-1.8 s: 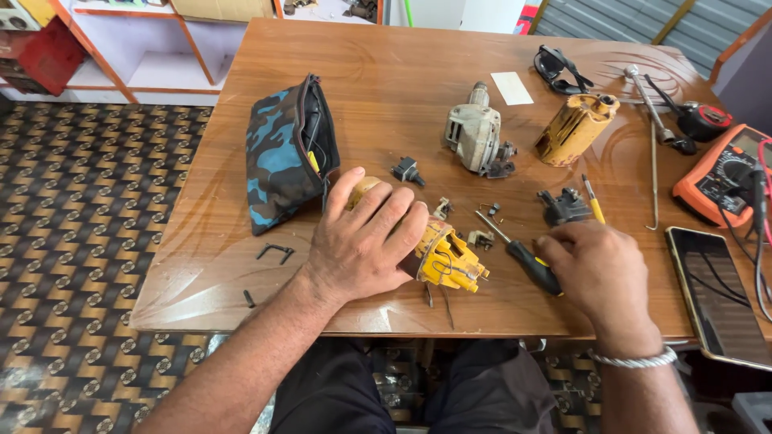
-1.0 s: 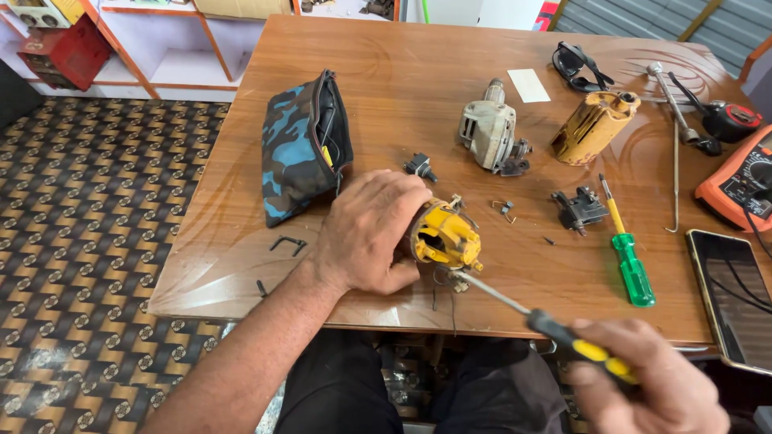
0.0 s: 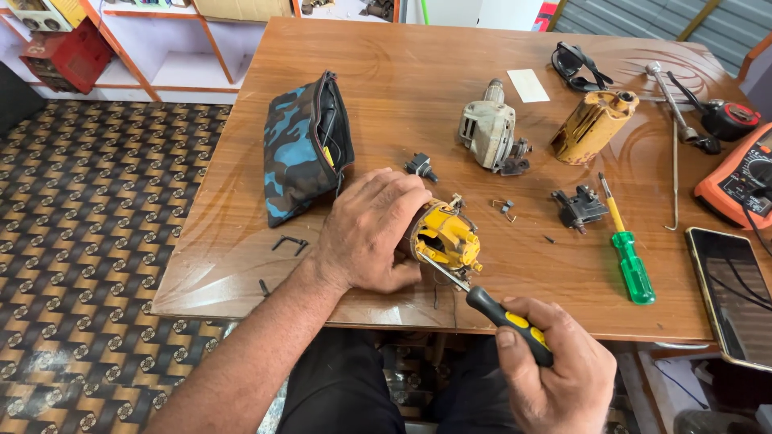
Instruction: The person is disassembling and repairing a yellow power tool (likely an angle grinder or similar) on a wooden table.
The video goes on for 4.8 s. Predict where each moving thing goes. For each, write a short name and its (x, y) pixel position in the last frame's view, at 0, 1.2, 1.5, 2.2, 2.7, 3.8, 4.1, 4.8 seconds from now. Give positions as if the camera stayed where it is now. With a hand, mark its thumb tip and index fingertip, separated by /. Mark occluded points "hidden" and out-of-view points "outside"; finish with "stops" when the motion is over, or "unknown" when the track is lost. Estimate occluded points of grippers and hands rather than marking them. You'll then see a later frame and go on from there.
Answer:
left hand: (425, 255)/(424, 191) (442, 267)/(439, 199) (438, 270)/(435, 203) (439, 271)/(436, 200) (446, 255)/(430, 193) (449, 265)/(433, 195) (441, 263)/(432, 196) (441, 264)/(433, 195)
right hand: (504, 326)/(519, 307) (492, 332)/(486, 285) (509, 350)/(467, 289) (522, 319)/(519, 305) (492, 342)/(536, 279) (498, 331)/(526, 308) (514, 319)/(542, 298) (485, 345)/(533, 296)

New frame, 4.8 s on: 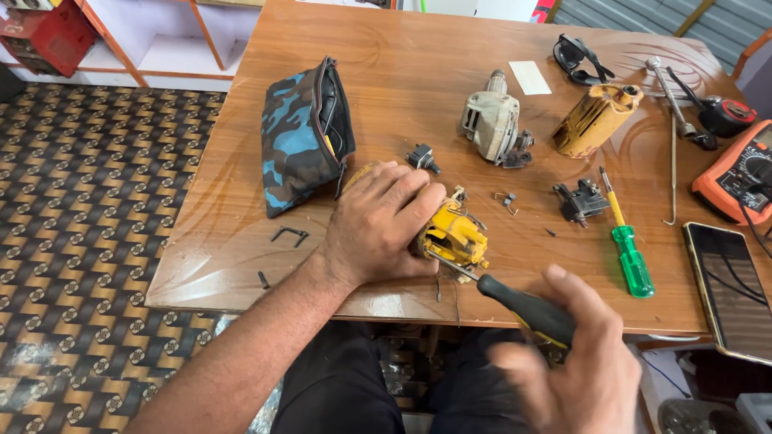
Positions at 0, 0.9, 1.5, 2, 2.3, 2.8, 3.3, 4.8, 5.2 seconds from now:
black and yellow screwdriver: (503, 294) (503, 293) (501, 296) (508, 288) (509, 289) (506, 291) (577, 279) hidden (514, 240)
right hand: (493, 339)/(543, 290) (496, 339)/(567, 282) (514, 321)/(549, 300) (516, 320)/(563, 283) (519, 314)/(553, 289) (521, 309)/(548, 288) (586, 304)/(618, 307) (441, 261)/(443, 244) (559, 240)/(564, 232)

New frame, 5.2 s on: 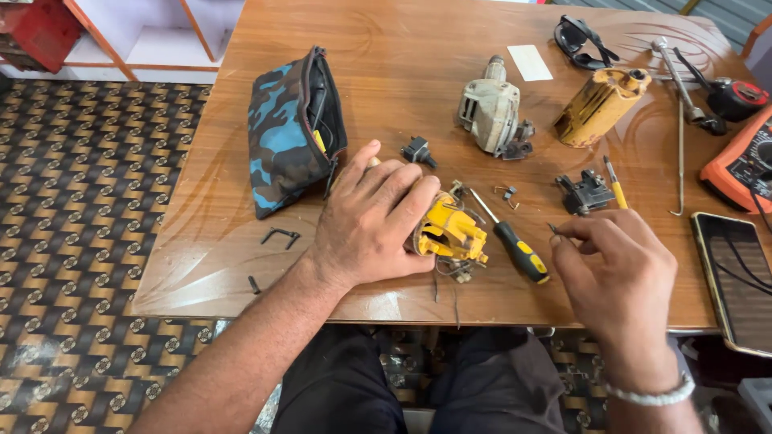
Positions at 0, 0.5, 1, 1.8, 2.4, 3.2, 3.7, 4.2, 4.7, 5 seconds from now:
yellow motor housing: (425, 215) (417, 213) (418, 211) (417, 213) (418, 216) (416, 225) (406, 222) (418, 247) (407, 228) (402, 226)
left hand: (430, 246)/(434, 179) (432, 247)/(429, 176) (440, 239)/(428, 170) (446, 253)/(425, 172) (451, 260)/(424, 176) (447, 268)/(425, 181) (440, 270)/(412, 180) (444, 303)/(428, 202) (440, 283)/(414, 185) (434, 281)/(408, 181)
right hand: (560, 236)/(566, 228) (510, 271)/(524, 252) (504, 275)/(515, 283) (482, 328)/(501, 268) (442, 264)/(462, 266) (485, 314)/(548, 303) (423, 292)/(450, 270) (500, 265)/(523, 263) (494, 271)/(530, 287) (533, 287)/(566, 275)

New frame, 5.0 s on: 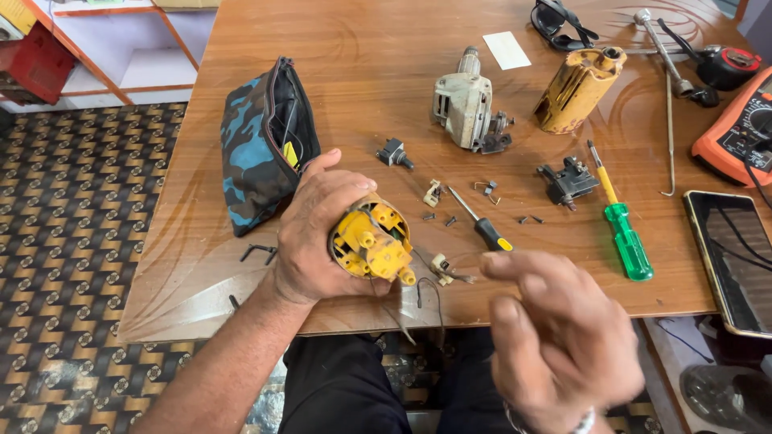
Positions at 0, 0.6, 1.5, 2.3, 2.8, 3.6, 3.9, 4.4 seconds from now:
yellow motor housing: (364, 235) (369, 247) (364, 237) (376, 244) (384, 250) (380, 254) (384, 259) (371, 236)
left hand: (403, 289)/(367, 189) (406, 299)/(374, 206) (395, 241)/(380, 207) (410, 273)/(393, 219) (410, 268)/(403, 230) (416, 280)/(399, 222) (414, 285)/(399, 226) (416, 281)/(387, 206)
right hand: (494, 292)/(525, 277) (431, 313)/(451, 300) (501, 302)/(520, 301) (451, 292)/(431, 253) (432, 278)/(427, 266) (429, 329)/(438, 320) (443, 340)/(450, 323) (714, 406)/(707, 368)

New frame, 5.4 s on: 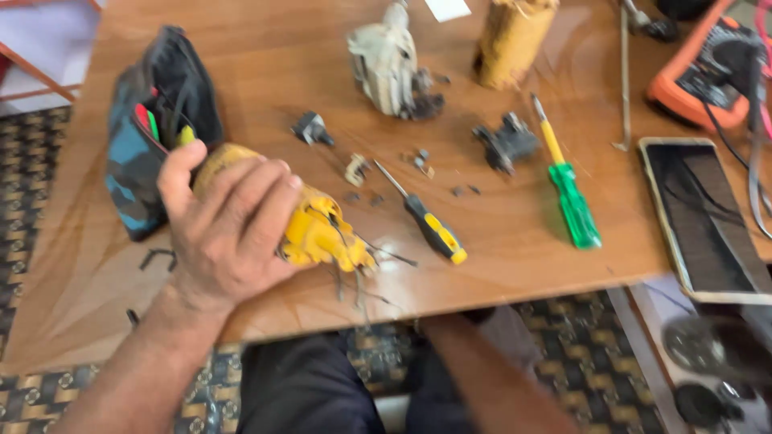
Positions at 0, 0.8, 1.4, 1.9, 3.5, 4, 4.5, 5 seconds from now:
yellow motor housing: (280, 211) (259, 163) (271, 174) (244, 190) (306, 91) (274, 91) (221, 64) (251, 72)
claw hammer with wooden handle: hidden hidden hidden hidden (609, 283) (434, 246) (358, 259) (322, 275)
left hand: (337, 235)/(295, 183) (288, 172)/(288, 156) (299, 181)/(277, 148) (284, 243)/(233, 146) (209, 42)/(271, 27) (191, 63)/(251, 41) (124, 48)/(193, 17) (157, 53)/(224, 22)
right hand: (399, 314)/(395, 304) (323, 267)/(314, 262) (384, 291)/(375, 280) (361, 269)/(353, 255) (588, 345)/(570, 326) (452, 308)/(465, 229) (358, 314)/(361, 251) (354, 313)/(357, 284)

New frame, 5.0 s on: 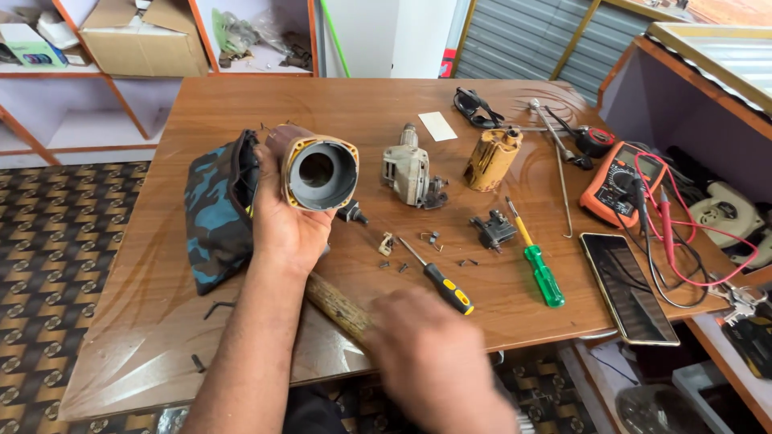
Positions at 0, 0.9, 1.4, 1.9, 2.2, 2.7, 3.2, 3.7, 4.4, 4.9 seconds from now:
yellow motor housing: (312, 166) (323, 177) (336, 173) (342, 183) (332, 174) (330, 186) (322, 188) (348, 204) (352, 223) (374, 227)
black and yellow screwdriver: (439, 280) (473, 276) (418, 208) (411, 228) (417, 240) (443, 239) (413, 265) (436, 266) stops
claw hammer with wooden handle: (344, 313) (366, 328) stops
green-handled screwdriver with yellow shaft: (533, 254) (533, 254) (533, 254) (533, 254) (533, 254) (533, 254) (533, 254) (532, 245) (467, 303) (450, 326)
left hand: (255, 151)/(298, 135) (265, 163)/(308, 147) (301, 167)/(339, 159) (326, 166)/(333, 159) (329, 168)/(328, 161) (285, 168)/(331, 160) (275, 170)/(326, 154) (355, 181)/(357, 185) (377, 215)/(304, 187) (436, 308)/(452, 296)
right hand: (383, 335)/(387, 312) (475, 294)/(469, 275) (388, 202)/(409, 207) (389, 219)/(406, 224) (393, 220)/(414, 236) (440, 234)/(429, 233) (412, 264)/(416, 256) (525, 243)/(539, 241) (476, 302)/(465, 297) (446, 335)/(449, 328)

